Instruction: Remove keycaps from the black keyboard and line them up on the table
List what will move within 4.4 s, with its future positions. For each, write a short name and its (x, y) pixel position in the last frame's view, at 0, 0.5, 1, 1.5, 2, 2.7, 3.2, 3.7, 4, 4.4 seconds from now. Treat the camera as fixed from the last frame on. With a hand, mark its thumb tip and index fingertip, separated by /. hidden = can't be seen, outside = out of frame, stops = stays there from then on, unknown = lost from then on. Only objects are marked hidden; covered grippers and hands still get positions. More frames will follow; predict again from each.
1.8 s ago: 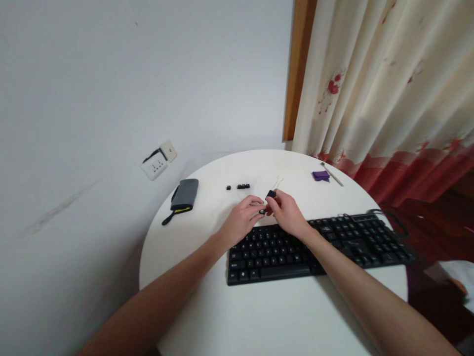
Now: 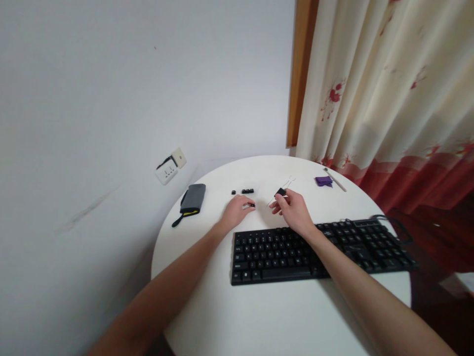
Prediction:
wire keycap puller with black handle: (281, 193) (280, 192) (277, 194) (277, 196) (276, 196) (285, 190) (288, 188) (277, 196) (268, 205) (263, 214)
black keyboard: (321, 250) (321, 250) (321, 250) (321, 250) (321, 250) (321, 250) (312, 249) (295, 248) stops
black keycap: (253, 206) (257, 190) stops
left hand: (255, 208)/(256, 205) (259, 192)/(259, 190) (258, 192)/(258, 189) (257, 192)/(257, 190) (257, 192)/(256, 189) (263, 196)/(263, 187) (269, 283)/(276, 229) (257, 220)/(259, 208) (257, 220)/(260, 224) (261, 230)/(260, 229)
right hand: (275, 194)/(276, 200) (275, 195)/(276, 201) (273, 197)/(274, 204) (272, 198)/(273, 205) (272, 199)/(273, 205) (280, 191)/(280, 198) (283, 189)/(282, 196) (273, 199)/(274, 205) (265, 209)/(266, 212) (261, 218)/(263, 223)

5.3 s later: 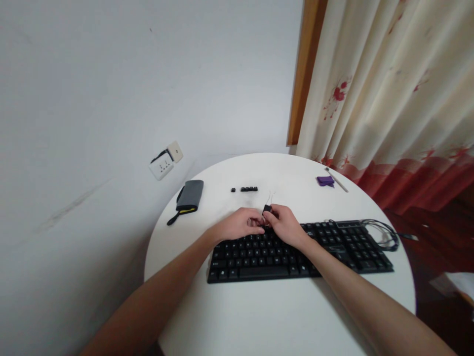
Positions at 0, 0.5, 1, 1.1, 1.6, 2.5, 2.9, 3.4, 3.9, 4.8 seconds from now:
wire keycap puller with black handle: (267, 209) (274, 200) (275, 200) (274, 200) (279, 196) (280, 196) (282, 193) (285, 191) (283, 191) (277, 197)
black keycap: hidden (265, 215) (267, 215) (267, 215) (270, 215) (263, 205) (254, 211) (264, 188) stops
left hand: (266, 232)/(265, 229) (267, 220)/(269, 214) (268, 220)/(270, 216) (267, 219)/(271, 214) (269, 217)/(273, 214) (263, 209)/(262, 205) (256, 214)/(256, 212) (265, 193)/(264, 190) (263, 190)/(262, 187) (265, 219)/(267, 219)
right hand: (265, 213)/(267, 222) (271, 203)/(270, 208) (271, 203)/(271, 208) (272, 203)/(271, 208) (274, 199)/(275, 206) (278, 199)/(277, 206) (280, 197)/(279, 204) (282, 194)/(282, 202) (280, 195)/(281, 204) (274, 202)/(276, 208)

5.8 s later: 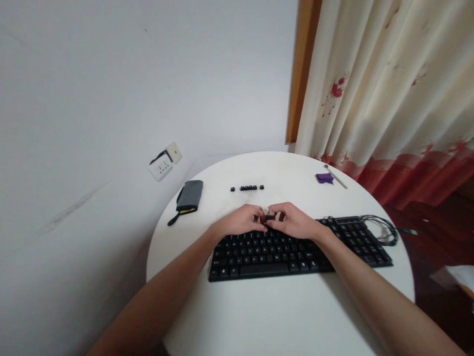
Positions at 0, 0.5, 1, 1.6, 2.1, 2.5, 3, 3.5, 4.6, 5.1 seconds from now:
wire keycap puller with black handle: (270, 218) (270, 208) (278, 196) (278, 193) (283, 191) (286, 189) (289, 187) (290, 184) (289, 186) (292, 183)
black keycap: hidden hidden (267, 211) (269, 209) (270, 207) (260, 204) (265, 204) (267, 185) stops
left hand: (267, 231)/(264, 227) (271, 230)/(269, 228) (270, 216)/(271, 208) (269, 211)/(274, 207) (271, 209)/(273, 205) (261, 208)/(263, 204) (267, 208)/(267, 207) (268, 189)/(267, 187) (265, 189)/(263, 183) (260, 203)/(260, 198)
right hand: (269, 222)/(274, 226) (270, 215)/(269, 217) (273, 200)/(273, 204) (274, 196)/(275, 201) (277, 192)/(278, 198) (280, 192)/(280, 197) (284, 189)/(284, 194) (286, 187)/(285, 192) (285, 188)/(284, 193) (288, 186)/(287, 191)

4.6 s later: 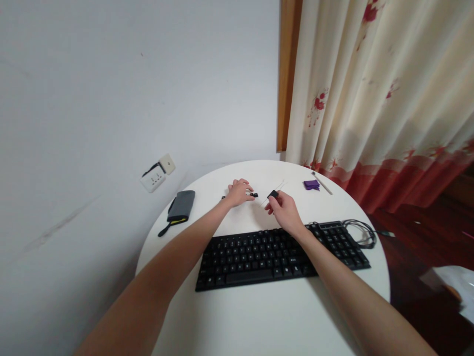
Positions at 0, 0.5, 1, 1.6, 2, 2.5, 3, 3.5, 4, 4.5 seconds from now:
wire keycap puller with black handle: (273, 195) (277, 192) (278, 192) (276, 192) (276, 193) (275, 193) (276, 193) (257, 213) (255, 216) (254, 219)
left hand: (255, 197)/(253, 192) (247, 212)/(249, 206) (254, 290)/(262, 230) (256, 197)/(257, 189) (256, 197)/(257, 194) (256, 197)/(256, 193) (242, 204)/(243, 203) (252, 235)/(254, 235) (254, 239)/(255, 237) (254, 239)/(254, 237)
right hand: (270, 197)/(269, 202) (273, 195)/(272, 199) (274, 194)/(274, 199) (273, 195)/(273, 199) (273, 195)/(273, 200) (271, 196)/(271, 201) (272, 196)/(272, 200) (255, 218)/(255, 220) (255, 221)/(256, 225) (255, 224)/(256, 229)

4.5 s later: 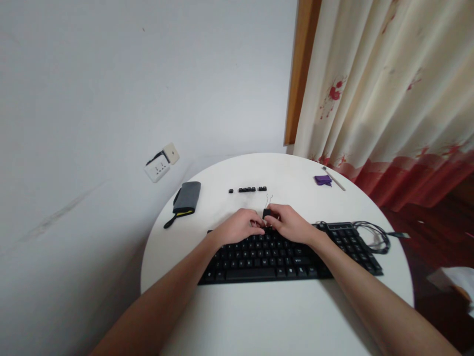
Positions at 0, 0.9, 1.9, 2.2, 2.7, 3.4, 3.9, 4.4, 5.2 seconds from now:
wire keycap puller with black handle: (267, 214) (266, 212) (273, 201) (274, 199) (273, 200) (275, 198) (276, 197) (281, 196) (299, 182)
black keycap: hidden hidden (265, 216) (265, 215) (266, 215) (269, 216) (269, 215) (267, 210) (272, 203)
left hand: (266, 233)/(265, 231) (265, 232)/(265, 231) (267, 222)/(269, 216) (265, 219)/(268, 212) (266, 219)/(272, 215) (268, 219)/(273, 215) (268, 218)/(273, 214) (267, 212)/(268, 209) (271, 207)/(274, 205)
right hand: (268, 219)/(269, 224) (267, 217)/(270, 223) (270, 205)/(271, 211) (270, 203)/(270, 207) (271, 204)/(272, 209) (271, 202)/(272, 208) (272, 200)/(274, 208) (276, 198)/(278, 204) (294, 183)/(293, 188)

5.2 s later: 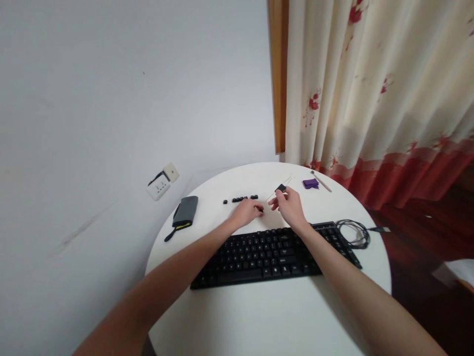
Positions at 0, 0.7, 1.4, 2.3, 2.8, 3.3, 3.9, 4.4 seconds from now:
black keycap: (261, 210) (261, 196) stops
left hand: (262, 214)/(264, 212) (262, 199)/(262, 196) (261, 198)/(260, 196) (244, 195)/(244, 194) (258, 214)/(259, 218) (259, 206)/(262, 204) (259, 207)/(262, 201) (258, 207)/(262, 200)

